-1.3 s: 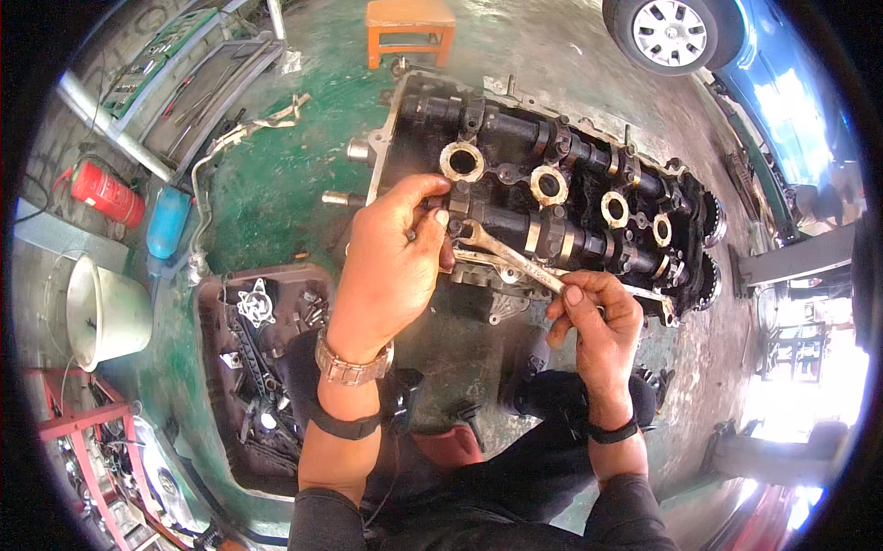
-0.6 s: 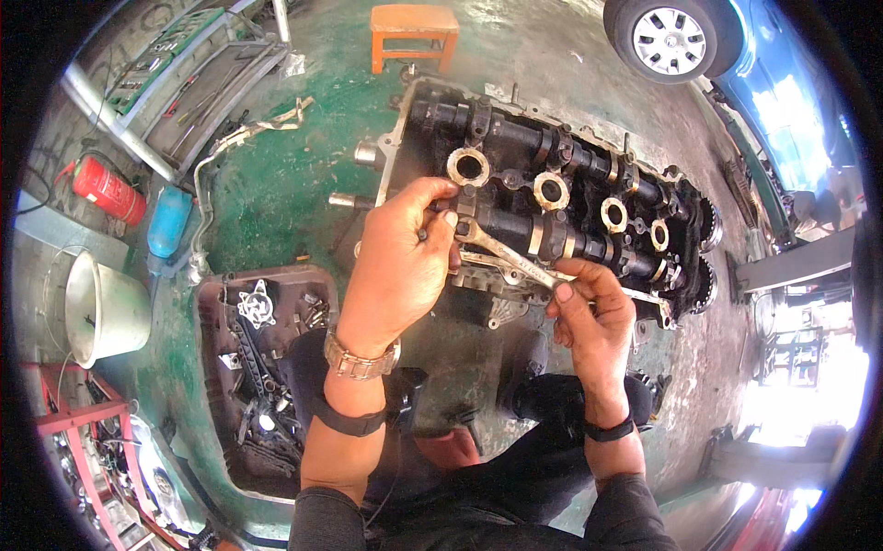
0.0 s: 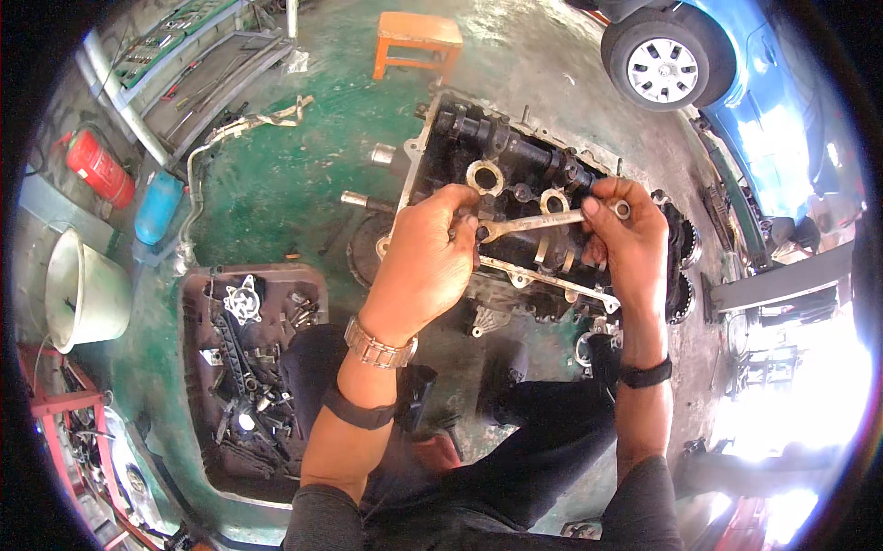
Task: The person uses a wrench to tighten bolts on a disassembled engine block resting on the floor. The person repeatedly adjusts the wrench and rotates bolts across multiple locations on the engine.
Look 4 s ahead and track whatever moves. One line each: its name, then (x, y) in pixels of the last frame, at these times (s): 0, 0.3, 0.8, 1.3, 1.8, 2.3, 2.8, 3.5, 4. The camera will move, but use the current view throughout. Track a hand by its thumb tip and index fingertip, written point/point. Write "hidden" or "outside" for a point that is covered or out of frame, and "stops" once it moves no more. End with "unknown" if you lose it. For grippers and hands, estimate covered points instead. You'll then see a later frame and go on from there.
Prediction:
metal combination wrench: (549, 220) (560, 219) (548, 273) (525, 284) (536, 263) (562, 205) (539, 248) stops
left hand: (471, 218)/(478, 203) (468, 219)/(475, 204) (464, 222)/(470, 223) (460, 228)/(470, 232) (462, 225)/(470, 229) (457, 222)/(464, 223) (473, 222)/(480, 199) stops
right hand: (586, 205)/(593, 193) (608, 212)/(615, 211) (590, 290)/(590, 294) (551, 310)/(553, 306) (568, 279)/(570, 269) (610, 219)/(604, 205) (576, 283)/(566, 264) (575, 281)/(566, 264) (569, 274)/(559, 260)

